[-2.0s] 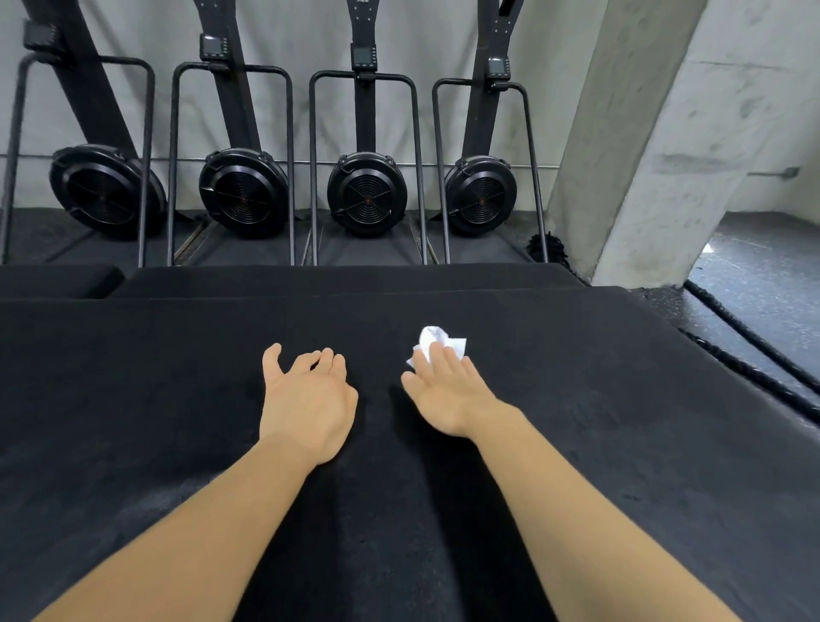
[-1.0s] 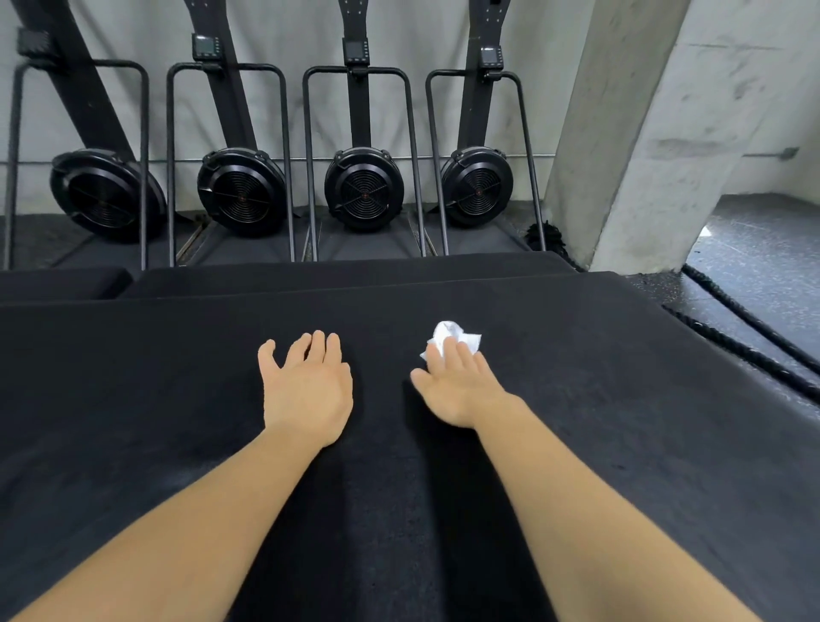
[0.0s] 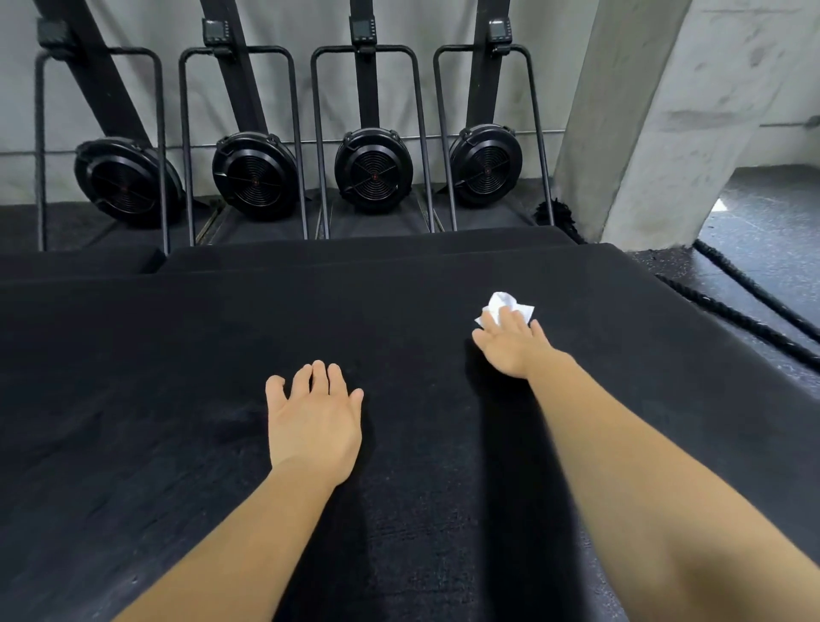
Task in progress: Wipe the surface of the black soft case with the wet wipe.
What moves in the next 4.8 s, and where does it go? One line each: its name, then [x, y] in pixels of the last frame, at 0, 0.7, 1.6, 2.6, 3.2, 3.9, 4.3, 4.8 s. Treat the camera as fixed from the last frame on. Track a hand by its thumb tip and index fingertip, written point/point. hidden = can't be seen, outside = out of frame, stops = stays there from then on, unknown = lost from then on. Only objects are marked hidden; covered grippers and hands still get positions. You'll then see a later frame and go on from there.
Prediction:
white wet wipe: [505, 310] [402, 363] [454, 365] [520, 349] [397, 424] [539, 360] [430, 437] [491, 401]
left hand: [352, 388]/[330, 358] [348, 387]/[331, 366] [350, 388]/[331, 361] [350, 388]/[330, 363] [328, 425]/[311, 386] [356, 453]/[322, 413] [354, 452]/[323, 430] [355, 452]/[322, 414]
right hand: [483, 332]/[484, 319] [383, 395]/[383, 360] [428, 400]/[434, 379] [488, 376]/[496, 350] [368, 477]/[372, 423] [506, 390]/[512, 364] [395, 483]/[398, 441] [472, 438]/[464, 403]

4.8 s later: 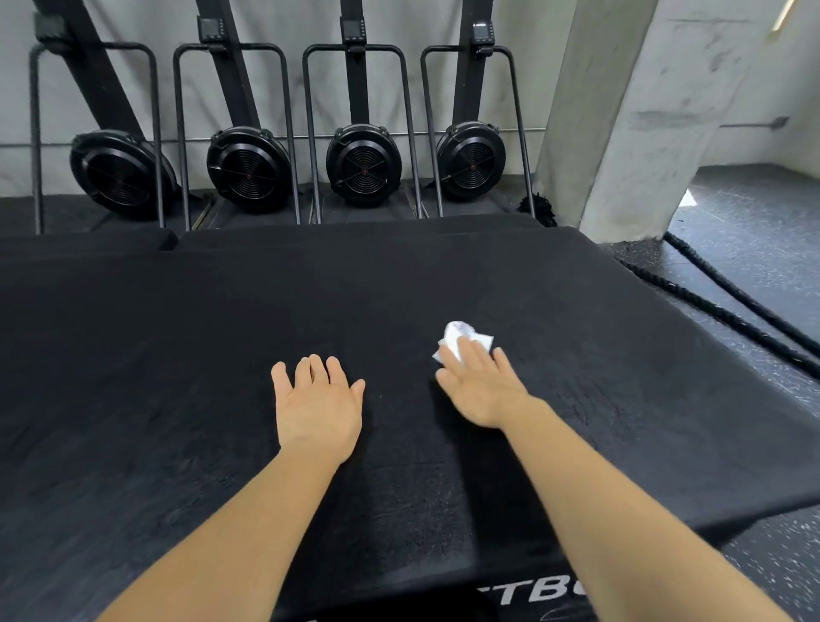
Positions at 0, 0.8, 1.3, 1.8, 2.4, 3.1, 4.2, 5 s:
white wet wipe: [461, 341] [439, 378] [457, 365] [509, 342] [404, 427] [513, 368] [543, 390] [475, 457]
left hand: [354, 377]/[327, 353] [349, 386]/[323, 356] [361, 411]/[332, 377] [362, 413]/[333, 379] [354, 416]/[334, 385] [359, 414]/[335, 380] [346, 446]/[317, 420] [344, 446]/[317, 416]
right hand: [446, 367]/[440, 345] [405, 418]/[416, 378] [442, 401]/[434, 366] [484, 368]/[484, 356] [386, 474]/[381, 426] [482, 399]/[488, 368] [518, 412]/[532, 377] [470, 457]/[470, 451]

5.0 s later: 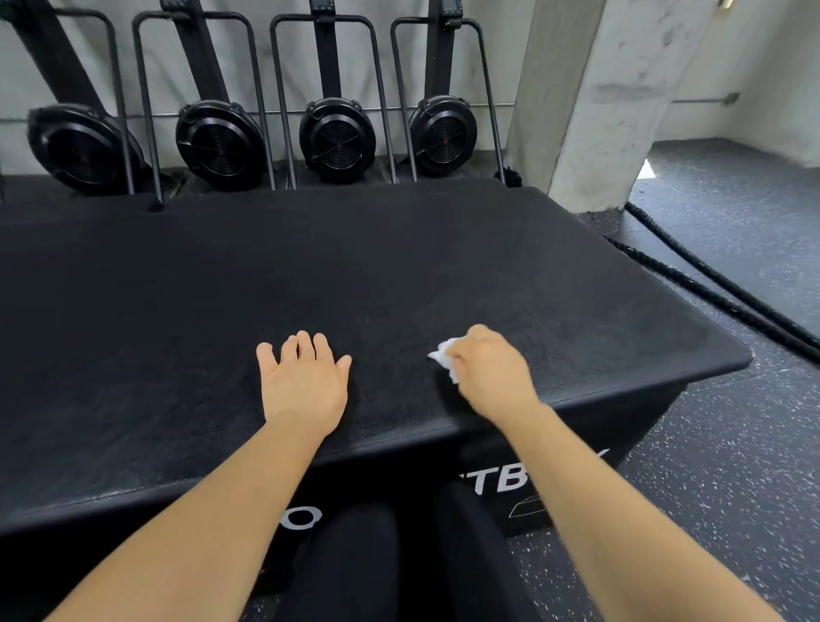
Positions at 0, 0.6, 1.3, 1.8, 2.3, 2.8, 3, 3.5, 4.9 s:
white wet wipe: [447, 355] [415, 377] [516, 373] [424, 399] [568, 358] [512, 369] [478, 370] [578, 315] [490, 313]
left hand: [340, 353]/[315, 335] [341, 352]/[314, 342] [340, 355]/[315, 347] [340, 351]/[316, 362] [447, 337]/[422, 334] [440, 337]/[425, 342] [434, 338]/[424, 344] [434, 341]/[424, 333] [426, 343]/[425, 333]
right hand: [442, 353]/[443, 353] [426, 391]/[401, 370] [529, 393]/[522, 383] [437, 436]/[418, 405] [574, 379]/[566, 367] [524, 401]/[509, 384] [490, 401]/[479, 396] [566, 336]/[569, 318] [462, 337]/[479, 311]

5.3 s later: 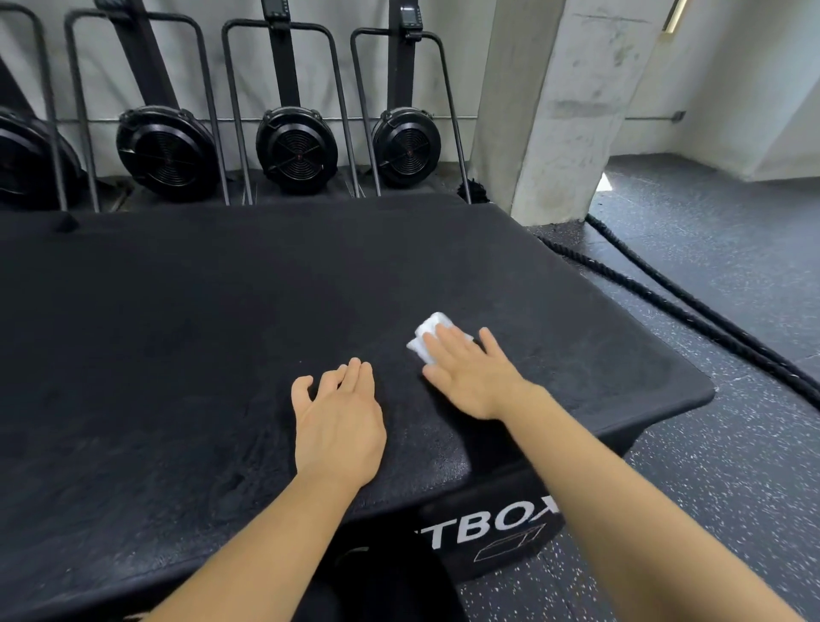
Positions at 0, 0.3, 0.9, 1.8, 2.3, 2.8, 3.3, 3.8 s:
white wet wipe: [434, 335] [496, 309] [374, 351] [403, 316] [383, 304] [464, 275] [361, 292] [455, 261]
left hand: [363, 392]/[365, 363] [365, 391]/[363, 358] [336, 389]/[314, 337] [346, 390]/[331, 337] [303, 316]/[294, 293] [324, 287]/[309, 265] [322, 290]/[316, 276] [325, 289]/[318, 278]
right hand: [431, 363]/[424, 334] [484, 330]/[487, 306] [365, 384]/[361, 346] [378, 341]/[383, 327] [374, 329]/[369, 305] [435, 291]/[452, 273] [350, 319]/[348, 291] [431, 275]/[443, 260]

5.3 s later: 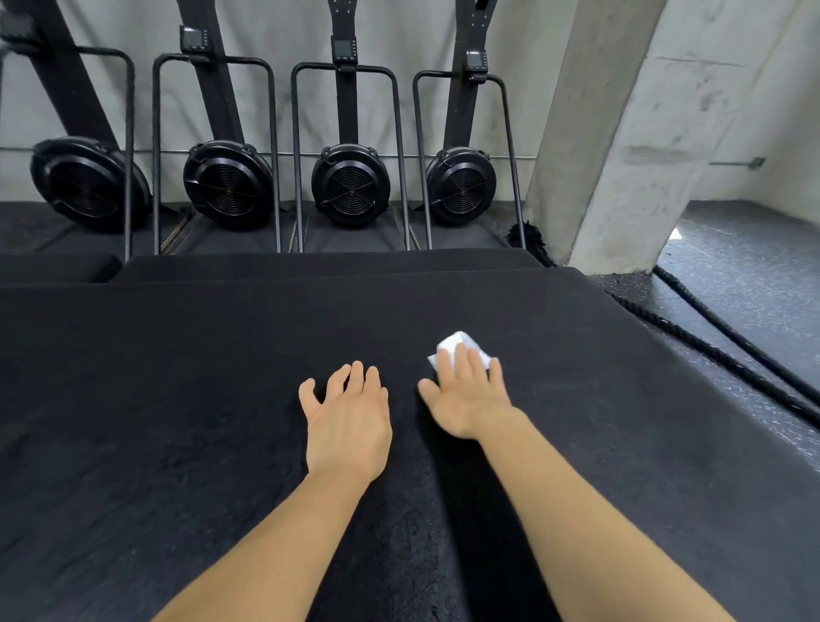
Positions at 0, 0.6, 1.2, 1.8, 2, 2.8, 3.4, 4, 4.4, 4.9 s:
white wet wipe: [459, 351] [509, 320] [400, 330] [516, 303] [480, 302] [507, 288] [414, 283] [443, 277] [431, 278] [516, 271]
left hand: [376, 387]/[371, 363] [372, 386]/[367, 359] [377, 388]/[374, 368] [381, 329]/[375, 314] [378, 323]/[372, 319] [372, 336]/[370, 316] [373, 336]/[371, 315] [370, 338]/[371, 313] [388, 334]/[405, 301] [382, 337]/[404, 303]
right hand: [425, 378]/[439, 346] [493, 336]/[491, 320] [378, 352]/[379, 339] [493, 315]/[500, 302] [451, 317]/[467, 301] [488, 299]/[491, 289] [405, 297]/[400, 287] [420, 290]/[430, 280] [421, 288]/[416, 286] [498, 280]/[502, 270]

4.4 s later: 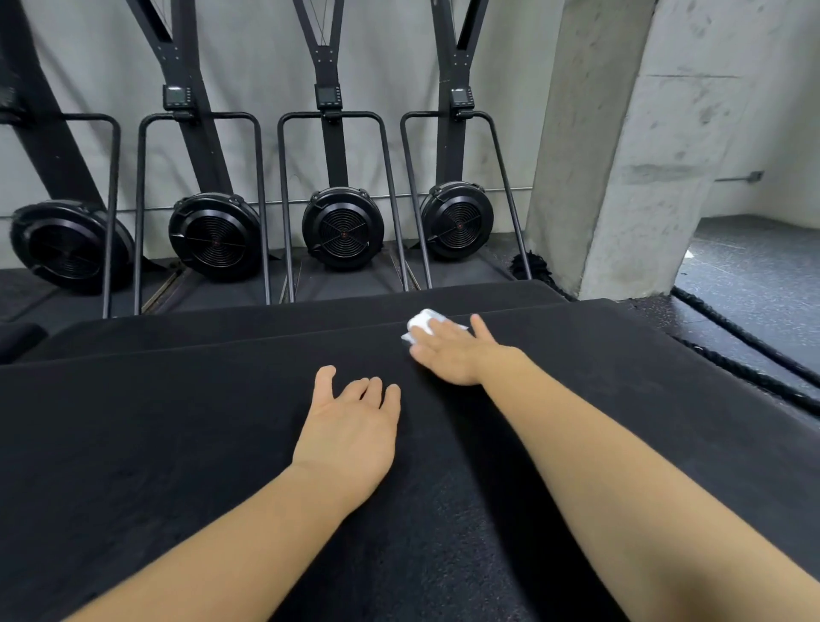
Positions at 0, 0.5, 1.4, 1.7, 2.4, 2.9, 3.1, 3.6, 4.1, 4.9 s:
white wet wipe: [429, 326] [537, 308] [550, 310] [545, 327] [547, 343] [535, 384] [499, 408] [608, 365] [521, 454] [635, 397]
left hand: [372, 414]/[395, 363] [364, 419]/[393, 365] [365, 421]/[393, 367] [367, 419]/[391, 370] [369, 415]/[389, 371] [371, 413]/[387, 374] [373, 414]/[385, 382] [369, 411]/[387, 376] [431, 473]/[410, 461] [429, 540]/[389, 472]
right hand: [417, 340]/[411, 338] [515, 322]/[518, 308] [529, 320]/[527, 314] [520, 348]/[521, 335] [524, 365]/[522, 344] [494, 415]/[504, 382] [458, 452]/[466, 406] [571, 386]/[577, 361] [475, 506]/[481, 447] [593, 425]/[599, 393]

